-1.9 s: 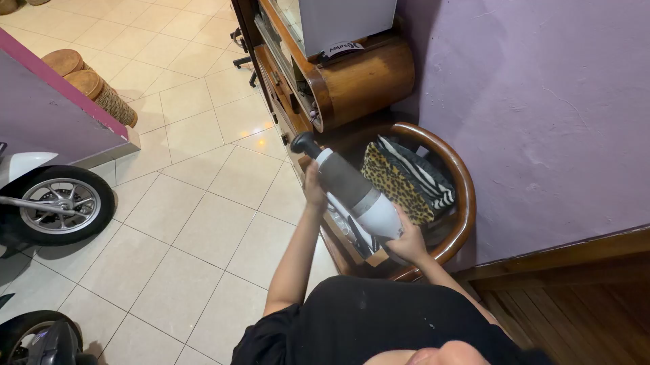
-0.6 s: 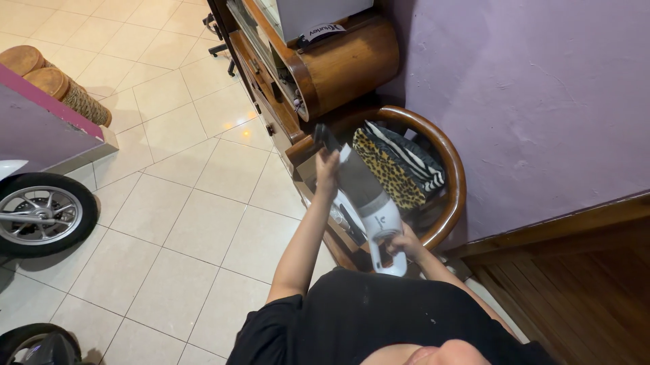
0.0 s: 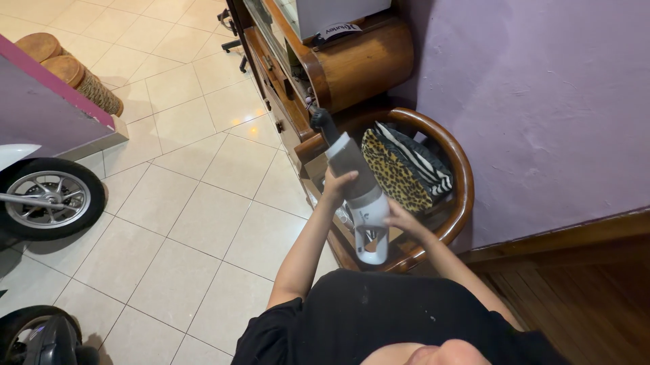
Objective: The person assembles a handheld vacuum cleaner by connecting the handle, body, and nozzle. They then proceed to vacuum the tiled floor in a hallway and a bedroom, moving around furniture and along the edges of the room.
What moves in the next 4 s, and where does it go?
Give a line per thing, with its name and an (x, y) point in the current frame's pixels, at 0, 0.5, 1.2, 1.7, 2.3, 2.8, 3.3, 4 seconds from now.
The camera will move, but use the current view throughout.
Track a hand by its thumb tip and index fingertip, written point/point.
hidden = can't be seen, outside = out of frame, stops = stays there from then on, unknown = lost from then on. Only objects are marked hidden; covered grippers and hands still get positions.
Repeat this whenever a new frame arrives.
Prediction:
white and grey handheld vacuum body: (363, 198) (357, 231) (362, 227) (317, 233) (309, 230) (306, 234) (311, 223) (330, 212)
small black brush nozzle: (324, 125) (385, 164) (395, 162) (368, 190) hidden hidden hidden hidden
white extension tube: hidden (341, 190) (341, 190) (341, 190) (341, 190) (340, 184) (365, 175) (431, 112)
left hand: (355, 173)/(351, 156) (371, 227)/(377, 184) (372, 236)/(365, 200) (330, 222)/(315, 202) (319, 228)/(302, 213) (315, 232)/(297, 217) (322, 223)/(301, 203) (344, 218)/(322, 185)
right hand: (384, 220)/(376, 192) (367, 176)/(372, 171) (379, 171)/(391, 166) (362, 199)/(368, 198) (340, 196)/(341, 191) (340, 201)/(345, 194) (355, 170)/(356, 156) (398, 137)/(395, 134)

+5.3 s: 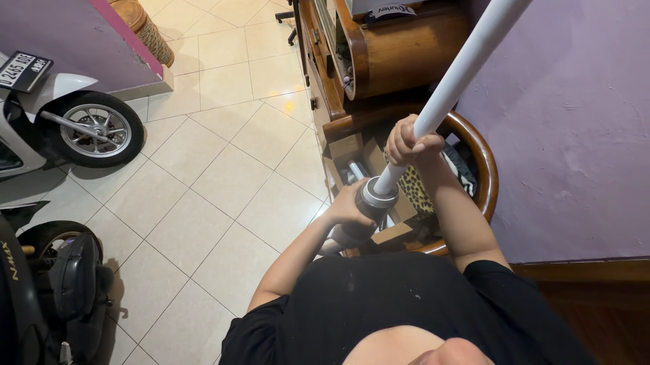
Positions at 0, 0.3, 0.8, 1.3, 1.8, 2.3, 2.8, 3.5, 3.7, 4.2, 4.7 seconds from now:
white and grey handheld vacuum body: (361, 218) (361, 222) (361, 218) (339, 208) (323, 220) (306, 219) (285, 180) (294, 210) (313, 234) (290, 243) (299, 235)
white extension tube: (443, 99) (434, 93) (435, 105) (360, 152) (314, 202) (296, 215) (307, 200) (312, 189) (313, 192) (319, 194) (323, 191)
white extension tube: (357, 173) (357, 173) (357, 173) (357, 173) (357, 173) (361, 177) (357, 173) (416, 119) (393, 132) (419, 122) (446, 110)
left hand: (373, 225)/(377, 183) (377, 227)/(377, 186) (377, 221)/(371, 183) (353, 190)/(345, 153) (325, 195)/(324, 187) (309, 196)/(306, 200) (307, 177)/(301, 177) (316, 183)/(312, 181) (320, 197)/(313, 190) (318, 205)/(319, 199) (325, 197)/(325, 193)
right hand: (420, 146)/(418, 145) (407, 143)/(410, 144) (401, 139)/(401, 138) (341, 175)/(344, 168) (333, 184)/(328, 182) (360, 188)/(365, 185) (354, 183)/(365, 176) (427, 111)/(424, 106) (410, 120)/(405, 119) (425, 111)/(431, 107) (454, 119)/(412, 114)

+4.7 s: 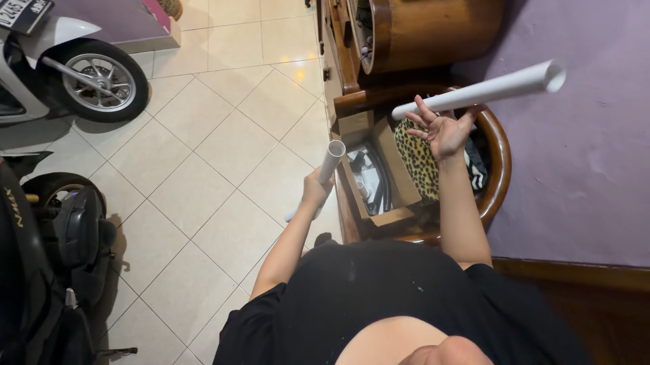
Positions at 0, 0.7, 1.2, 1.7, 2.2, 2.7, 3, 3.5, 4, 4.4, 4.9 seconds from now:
white and grey handheld vacuum body: (301, 211) (299, 215) (295, 223) (290, 226) (317, 226) (281, 233) (305, 222) (313, 200) (303, 195) (304, 166) (297, 163)
white extension tube: (328, 168) (349, 172) (343, 170) (348, 180) (355, 180) (344, 180) (325, 185) (306, 189) (303, 172) (301, 160) (296, 156)
white extension tube: (472, 94) (477, 93) (472, 93) (456, 65) (454, 67) (460, 67) (389, 89) (285, 153) (299, 175) (295, 141) (292, 134)
white vacuum floor head: hidden hidden hidden hidden hidden hidden hidden hidden hidden (369, 179) (392, 131)
left hand: (331, 175)/(331, 171) (343, 186)/(345, 182) (340, 185)/(342, 180) (343, 195)/(343, 190) (349, 204)/(348, 201) (338, 197)/(338, 192) (335, 196)/(331, 187) (310, 172)/(309, 172) (309, 180)/(306, 182) (308, 152)/(304, 154) (305, 141)/(300, 143)
right hand: (480, 105)/(433, 95) (433, 100)/(425, 106) (421, 108)/(417, 107) (406, 109)/(407, 108) (428, 90)/(430, 99) (412, 90)/(414, 97) (346, 125)/(351, 129) (326, 149)/(321, 140) (356, 166)/(353, 168) (368, 170)/(369, 175) (385, 163)/(389, 158)

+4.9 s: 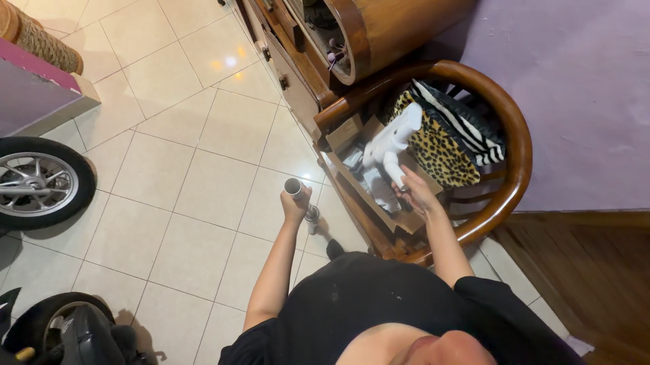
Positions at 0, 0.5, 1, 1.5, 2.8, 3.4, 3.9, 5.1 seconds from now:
white and grey handheld vacuum body: (312, 216) (315, 244) (319, 264) (321, 274) (311, 286) (308, 313) (308, 316) (304, 300)
white extension tube: (308, 208) (311, 231) (317, 250) (319, 257) (309, 268) (295, 294) (296, 296) (290, 278)
white extension tube: (297, 192) (301, 209) (311, 222) (313, 224) (297, 239) (281, 274) (284, 279) (268, 248)
white vacuum floor head: (394, 139) (404, 173) (346, 208) (349, 228) (320, 264) (253, 241) (264, 234) (221, 235)
left hand: (310, 188)/(305, 193) (313, 203)/(307, 205) (324, 222)/(319, 218) (326, 221)/(327, 218) (316, 239)/(313, 225) (247, 258)/(252, 232) (246, 263)/(249, 233) (175, 278)/(172, 234)
right hand: (403, 177)/(400, 166) (346, 211)/(351, 188) (311, 252)/(311, 234) (321, 267)/(320, 249) (283, 291)/(275, 281) (257, 242)/(248, 227) (257, 235)/(246, 225) (240, 234)/(225, 216)

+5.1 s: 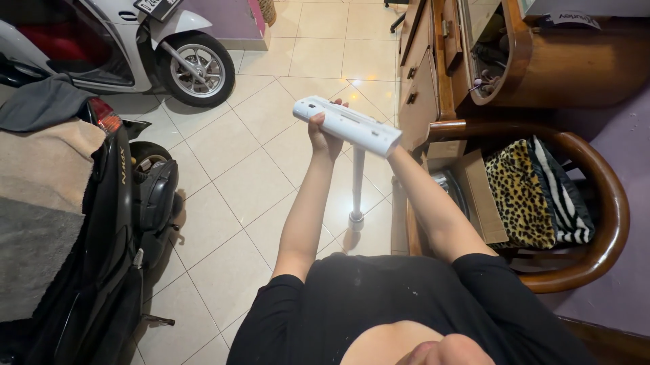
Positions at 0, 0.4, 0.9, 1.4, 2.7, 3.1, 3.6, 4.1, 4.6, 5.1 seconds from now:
white and grey handheld vacuum body: (356, 220) (359, 218) (360, 213) hidden (362, 214) (367, 227) (374, 241) (366, 230) (361, 224) (374, 214)
white extension tube: (357, 197) (361, 196) (363, 197) hidden (364, 199) (367, 185) (363, 185) (356, 155) (337, 157) (348, 176)
white extension tube: (359, 164) (364, 168) (366, 175) hidden (367, 187) (366, 113) (345, 61) (340, 41) (320, 103) (335, 154)
white vacuum floor head: (346, 125) (362, 131) (377, 141) (364, 156) (381, 160) (385, 35) (354, 44) (328, 52) (306, 58) (323, 137)
left hand: (320, 116)/(325, 100) (341, 137)/(346, 107) (364, 156)/(353, 131) (379, 158)/(374, 144) (389, 157)/(383, 145) (379, 94)/(374, 102) (361, 125)/(347, 104) (370, 203)/(371, 194) (359, 185)/(359, 189) (364, 183)/(367, 190)
right hand: (350, 140)/(349, 122) (367, 138)/(372, 119) (358, 142)/(367, 122) (367, 152)/(383, 139) (364, 162)/(377, 137) (363, 196)/(373, 177) (351, 165)/(358, 162) (347, 117)/(357, 117) (370, 239)/(373, 242) (382, 225)/(381, 222)

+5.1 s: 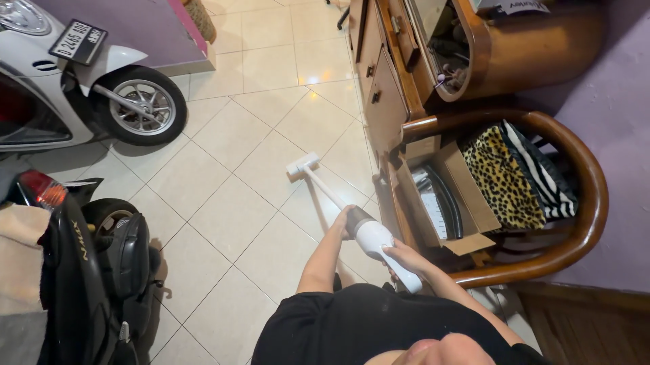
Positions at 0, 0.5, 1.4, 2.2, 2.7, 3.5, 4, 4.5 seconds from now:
white and grey handheld vacuum body: (372, 235) (374, 240) (331, 173) (318, 50) outside outside outside outside
white extension tube: (336, 201) (343, 205) (315, 143) (306, 27) outside outside outside outside
white extension tube: (318, 181) (330, 187) (307, 131) (300, 17) outside outside outside outside
white vacuum floor head: (302, 165) (319, 169) (302, 115) (295, 4) outside outside outside outside
left hand: (354, 203)/(357, 208) (352, 203)/(358, 211) (321, 182)/(323, 177) (315, 67)/(320, 68) outside outside outside outside
right hand: (385, 249)/(382, 245) (383, 251)/(380, 252) (331, 178)/(330, 181) (317, 54)/(318, 60) outside outside outside outside

